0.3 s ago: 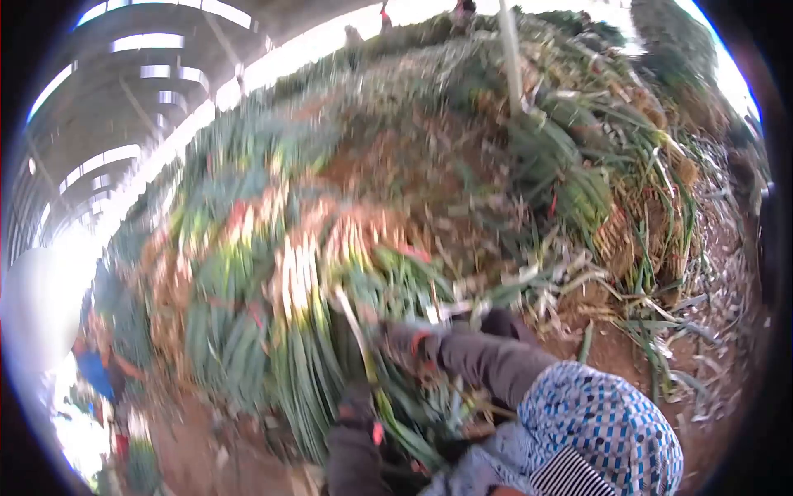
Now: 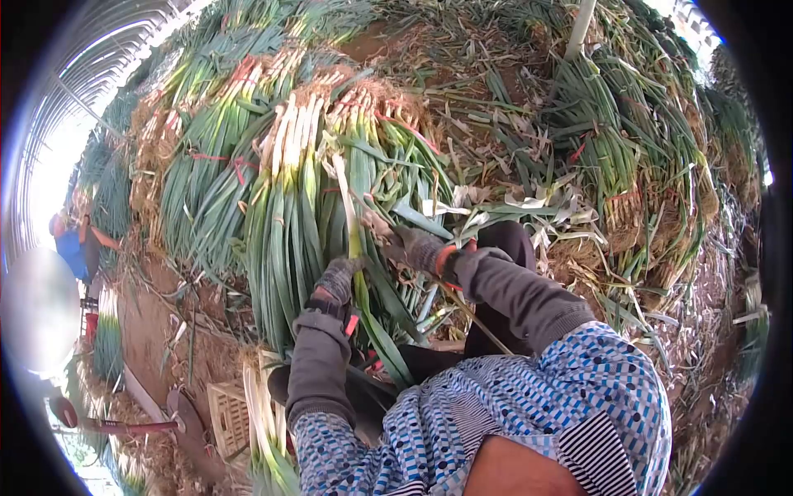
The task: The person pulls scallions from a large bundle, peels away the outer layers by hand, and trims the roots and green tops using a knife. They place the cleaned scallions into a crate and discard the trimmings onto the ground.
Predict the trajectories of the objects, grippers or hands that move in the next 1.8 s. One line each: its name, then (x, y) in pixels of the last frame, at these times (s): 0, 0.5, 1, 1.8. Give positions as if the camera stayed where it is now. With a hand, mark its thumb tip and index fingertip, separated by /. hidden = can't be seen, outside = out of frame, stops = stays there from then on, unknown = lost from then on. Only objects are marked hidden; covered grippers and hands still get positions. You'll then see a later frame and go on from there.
knife: (375, 223) (401, 285) (399, 290) (390, 191)
withered outer scallion leaf: (468, 312) hidden hidden (456, 295)
left hand: (363, 258)/(365, 264) (368, 261)/(364, 258) (364, 263)/(361, 259) (364, 246)/(364, 243)
right hand: (384, 252)/(390, 233) (413, 316)/(417, 303) (415, 321)/(417, 305) (390, 214)/(395, 210)

